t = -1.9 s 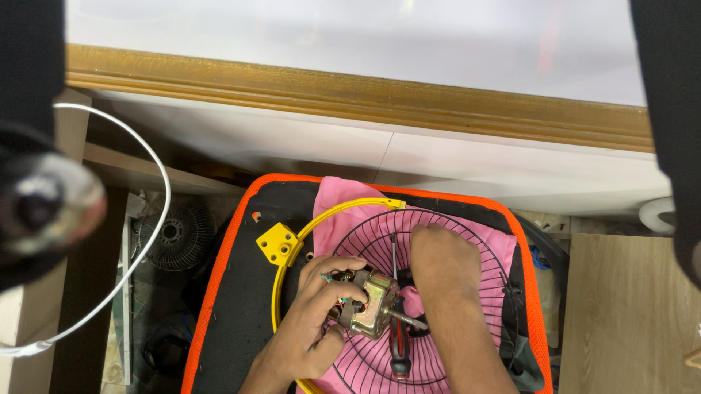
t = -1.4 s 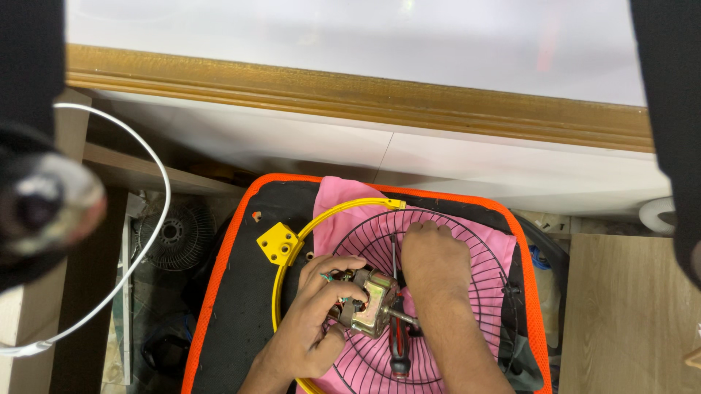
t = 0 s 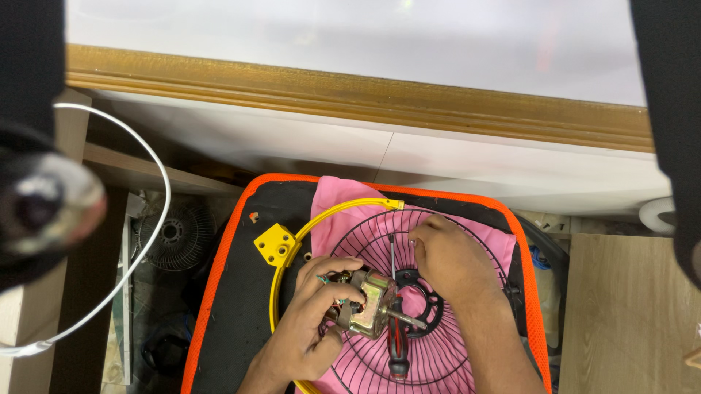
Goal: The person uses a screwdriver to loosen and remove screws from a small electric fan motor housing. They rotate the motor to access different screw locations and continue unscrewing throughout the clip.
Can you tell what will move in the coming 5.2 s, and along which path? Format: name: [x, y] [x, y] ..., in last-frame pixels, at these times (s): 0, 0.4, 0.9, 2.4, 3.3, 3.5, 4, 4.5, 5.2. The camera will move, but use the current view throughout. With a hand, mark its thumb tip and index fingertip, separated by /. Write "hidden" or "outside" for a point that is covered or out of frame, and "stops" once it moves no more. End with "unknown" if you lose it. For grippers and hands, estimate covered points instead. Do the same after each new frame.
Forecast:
small metal fan motor: [365, 302] [364, 304] [364, 303] [366, 298] [367, 299] [369, 298] [371, 297] [373, 299] [394, 311]
long silver screw: hidden hidden hidden [401, 308] [382, 354] [383, 354] [354, 316] [345, 313] [354, 315]
left hand: [331, 337]/[358, 303] [330, 340]/[358, 305] [330, 338]/[357, 303] [338, 336]/[362, 293] [378, 371]/[380, 350] [378, 355]/[380, 344] [357, 315]/[357, 305] [349, 312]/[349, 303] [360, 320]/[358, 311]
right hand: [418, 242]/[413, 240] [421, 246]/[421, 240] [419, 245]/[422, 237] [410, 325]/[419, 318] [379, 364]/[391, 355] [384, 359]/[392, 352] [400, 321]/[403, 301] [396, 321]/[402, 306] [407, 322]/[406, 307]

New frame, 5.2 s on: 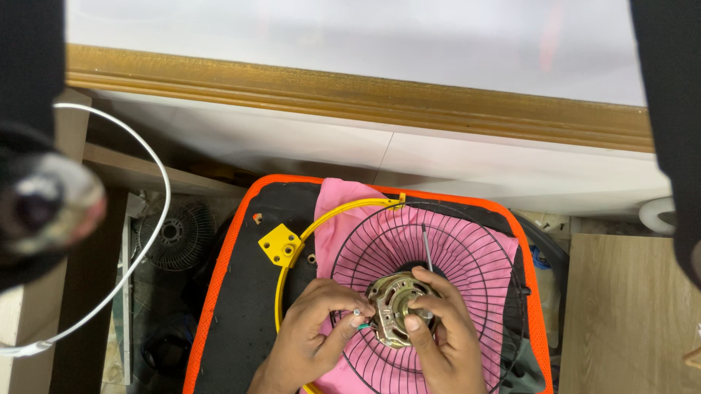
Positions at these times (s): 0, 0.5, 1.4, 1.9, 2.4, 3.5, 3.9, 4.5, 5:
small metal fan motor: [396, 309] [401, 319] [391, 319] [391, 320] [391, 317] [392, 321] stops
red and black screwdriver: [428, 258] [428, 258] [428, 258] [428, 258] [428, 258] [448, 289] [447, 300] [441, 336] [498, 356]
long silver screw: [357, 313] [365, 316] [370, 331] [366, 339] hidden [369, 342] stops
left hand: [364, 318]/[362, 309] [367, 322]/[372, 302] [372, 336]/[376, 320] [367, 339]/[372, 324] [372, 342]/[378, 332] [367, 350]/[374, 339] [365, 350]/[372, 340] stops
right hand: [410, 320]/[409, 305] [404, 335]/[399, 320] [394, 349]/[388, 319] [396, 346]/[391, 319] [400, 341]/[394, 314] [433, 309]/[440, 281] [451, 319]/[455, 288] [446, 349]/[449, 299] [475, 358]/[454, 331]

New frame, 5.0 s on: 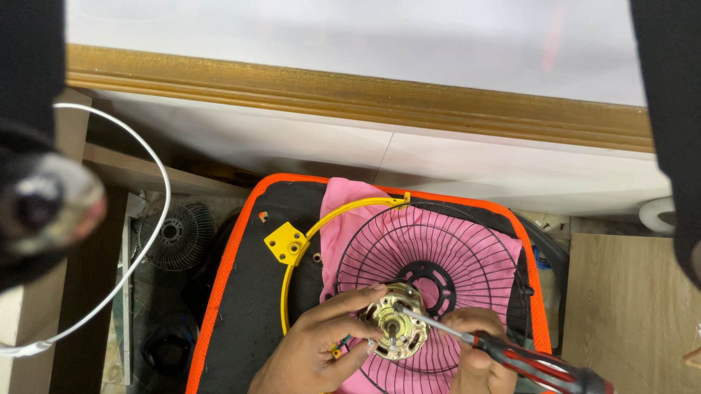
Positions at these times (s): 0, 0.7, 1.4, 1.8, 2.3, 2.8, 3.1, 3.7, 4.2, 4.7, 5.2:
small metal fan motor: [395, 322] [401, 310] [403, 309] [409, 311] [411, 312] [413, 311] [414, 312] [418, 313] stops
red and black screwdriver: [509, 352] [424, 382] [455, 374] [492, 373] [514, 373] [519, 374] [512, 379] [460, 374] [459, 372] [498, 376] [509, 375]
long silver screw: [371, 345] hidden hidden [376, 352] [385, 354] [390, 355] [394, 356] [402, 360] [398, 355] [395, 351] [400, 329]
left hand: [369, 349]/[374, 341] [365, 340]/[374, 331] [375, 342]/[376, 333] [379, 352]/[396, 332] [398, 358]/[389, 340] [406, 357]/[394, 336] [407, 360]/[395, 337] [411, 354]/[402, 333] [411, 354]/[394, 339] [394, 355]/[392, 336] [382, 340]/[393, 326]
right hand: [480, 356]/[457, 329] [386, 374]/[399, 356] [405, 363]/[390, 325] [423, 361]/[409, 326] [454, 357]/[435, 340] [462, 361]/[441, 345] [468, 370]/[447, 349] [468, 384]/[452, 359] [463, 377]/[447, 358] [469, 366]/[450, 348] [471, 360]/[454, 347]

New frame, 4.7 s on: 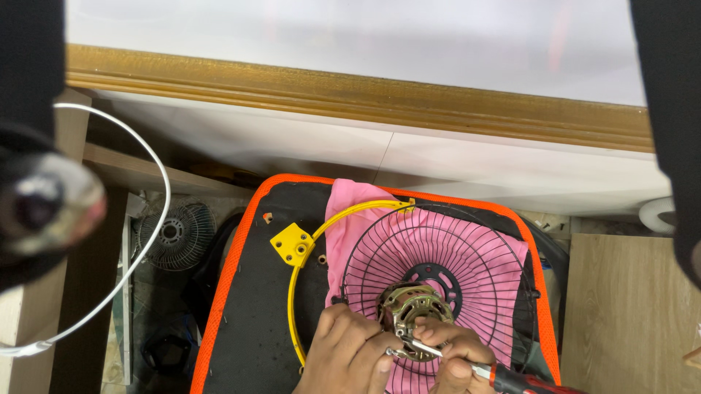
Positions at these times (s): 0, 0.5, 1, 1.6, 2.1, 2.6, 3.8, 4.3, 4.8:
red and black screwdriver: [498, 377] [508, 375] [516, 378] [518, 379] [522, 378] [522, 375] [473, 378] [510, 375] [527, 367]
long silver screw: [395, 352] [400, 331] hidden hidden hidden hidden [401, 345] [389, 336] [378, 328]
left hand: [394, 356]/[392, 338] [383, 342]/[394, 328] [386, 347]/[394, 342] [413, 367]/[401, 354] [419, 362]/[414, 349] [415, 352]/[407, 342] [405, 348]/[397, 331] [391, 337]/[394, 325] [374, 332]/[379, 318]
right hand: [469, 367]/[450, 349] [471, 361]/[453, 348] [476, 365]/[458, 352] [479, 366]/[460, 353] [486, 360]/[464, 349] [480, 357]/[463, 345] [475, 381]/[457, 360] [453, 363]/[431, 343] [502, 355]/[471, 339]

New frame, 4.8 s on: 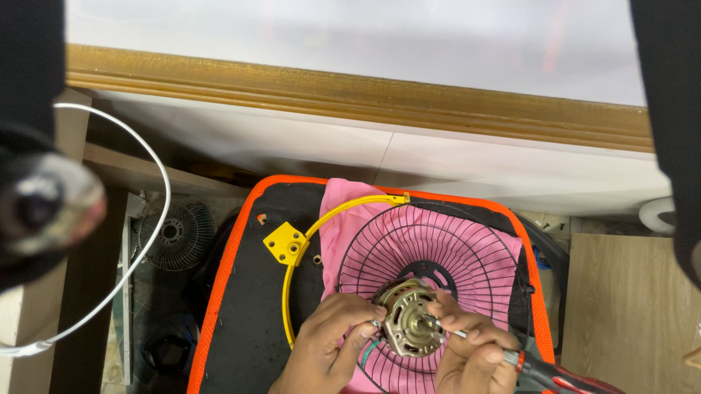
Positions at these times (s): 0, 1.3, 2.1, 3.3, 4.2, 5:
small metal fan motor: [411, 320] [389, 318] [391, 314] [398, 304] stops
red and black screwdriver: [526, 364] [524, 336] [460, 377] [385, 373] [388, 374] [452, 375]
left hand: [373, 329]/[378, 315] [373, 355]/[365, 347] [372, 357]/[370, 345] [371, 363]/[364, 301] [371, 358]/[364, 295] [373, 347]/[378, 301]
right hand: [501, 352]/[470, 336] [465, 328]/[444, 320] [456, 374]/[436, 358] [368, 360]/[363, 342] [364, 372]/[354, 336] [403, 359]/[384, 349]

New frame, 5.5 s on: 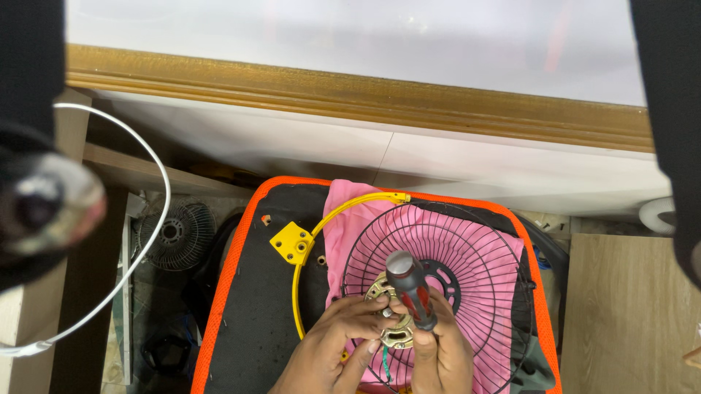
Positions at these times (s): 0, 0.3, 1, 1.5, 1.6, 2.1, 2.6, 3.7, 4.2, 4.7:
red and black screwdriver: [413, 294] [401, 300] [392, 312] [394, 313] [396, 313] stops
left hand: [378, 343]/[375, 335] [377, 342]/[375, 333] [379, 346]/[383, 331] [382, 349]/[379, 333] [378, 345]/[383, 333] [384, 351]/[386, 340] [384, 354]/[391, 337] [385, 355]/[387, 342] [383, 364]/[384, 332] [391, 351]/[383, 338]
right hand: [422, 328]/[406, 307] [417, 334]/[406, 319] [417, 349]/[410, 331] [418, 350]/[412, 331] [416, 351]/[410, 331] [423, 350]/[414, 337] stops

